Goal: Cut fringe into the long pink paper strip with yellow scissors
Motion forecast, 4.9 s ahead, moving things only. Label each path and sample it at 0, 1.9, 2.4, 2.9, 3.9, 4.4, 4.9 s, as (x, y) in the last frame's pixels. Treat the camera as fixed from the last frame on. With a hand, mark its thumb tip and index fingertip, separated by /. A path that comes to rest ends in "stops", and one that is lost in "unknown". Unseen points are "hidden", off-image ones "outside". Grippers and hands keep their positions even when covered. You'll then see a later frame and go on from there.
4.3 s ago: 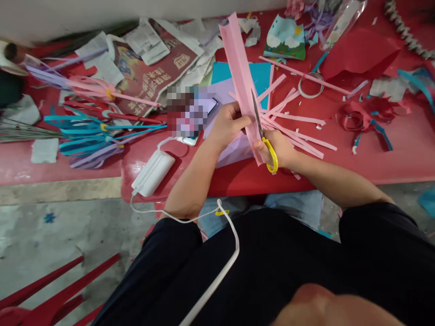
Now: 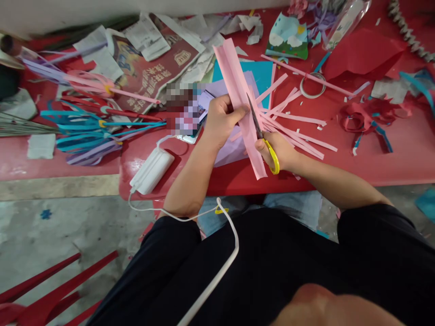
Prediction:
long folded pink paper strip: (241, 107) (236, 96) (236, 97) (236, 98) (239, 93) (242, 94) (251, 104)

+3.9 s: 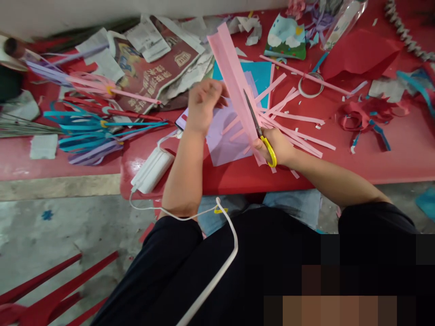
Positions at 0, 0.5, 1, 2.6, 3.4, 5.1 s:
long folded pink paper strip: (238, 92) (241, 94) (249, 103) (249, 122) (251, 129) (245, 128)
left hand: (213, 80)/(220, 92) (250, 101)/(247, 104) (261, 113)/(252, 117) (252, 102)/(241, 112) (252, 102)/(241, 114) unknown

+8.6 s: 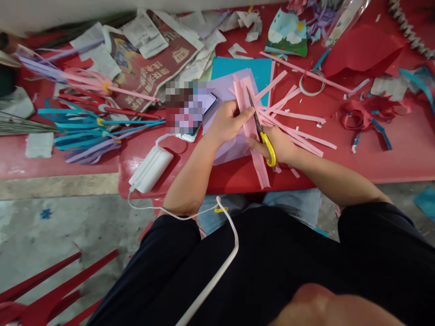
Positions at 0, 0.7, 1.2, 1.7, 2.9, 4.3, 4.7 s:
left hand: (255, 105)/(242, 119) (256, 107)/(249, 110) (256, 101)/(246, 108) (255, 101)/(246, 109) (256, 101)/(241, 116) stops

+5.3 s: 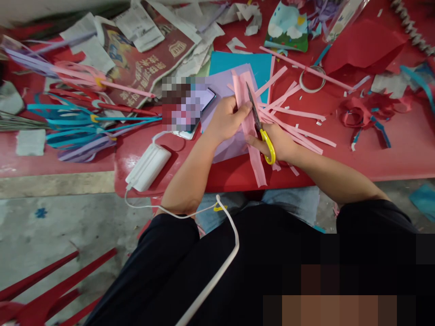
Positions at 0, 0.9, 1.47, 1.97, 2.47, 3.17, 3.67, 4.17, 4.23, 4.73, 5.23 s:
yellow-handled scissors: (261, 129) (260, 128) (262, 130) hidden hidden (269, 122) (269, 123) (295, 98) (298, 97) (276, 113) (268, 123)
long folded pink paper strip: (249, 127) (248, 128) (248, 128) (252, 133) (255, 135) (255, 132) (246, 121) (280, 63) (286, 59) (232, 48) (207, 44)
left hand: (258, 100)/(241, 115) (257, 97)/(241, 114) (248, 86)/(236, 107) (251, 92)/(239, 110) (256, 99)/(242, 116) (250, 91)/(239, 107) (232, 77)/(224, 98) (268, 142)/(259, 143) (265, 143)/(259, 145) (257, 112)/(254, 119) (243, 94)/(233, 114)

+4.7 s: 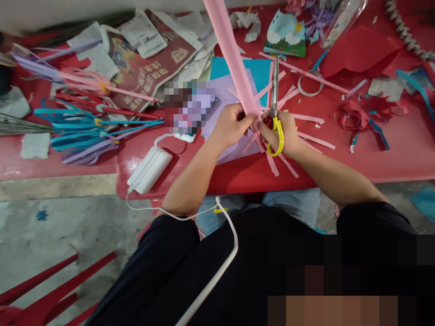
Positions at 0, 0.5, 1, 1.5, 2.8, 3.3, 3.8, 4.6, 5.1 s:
yellow-handled scissors: (275, 116) (267, 126) (261, 137) (261, 136) (259, 135) (261, 133) stops
long folded pink paper strip: (232, 54) (208, 51) (202, 50) (216, 48) (215, 48) (223, 46) (224, 46) (221, 45) (219, 45)
left hand: (256, 115)/(254, 122) (243, 99)/(233, 117) (240, 94)/(234, 113) (248, 103)/(237, 120) (248, 106)/(236, 123) (227, 99)/(226, 108) (201, 104)/(193, 97) (197, 105)/(191, 97) (197, 105)/(191, 97)
right hand: (249, 122)/(262, 126) (251, 138)/(255, 135) (241, 152)/(253, 142) (242, 148)/(253, 143) (244, 150)/(252, 144) (247, 138)/(254, 142) (247, 136)/(255, 142) (245, 137)/(255, 142) (243, 137)/(255, 142)

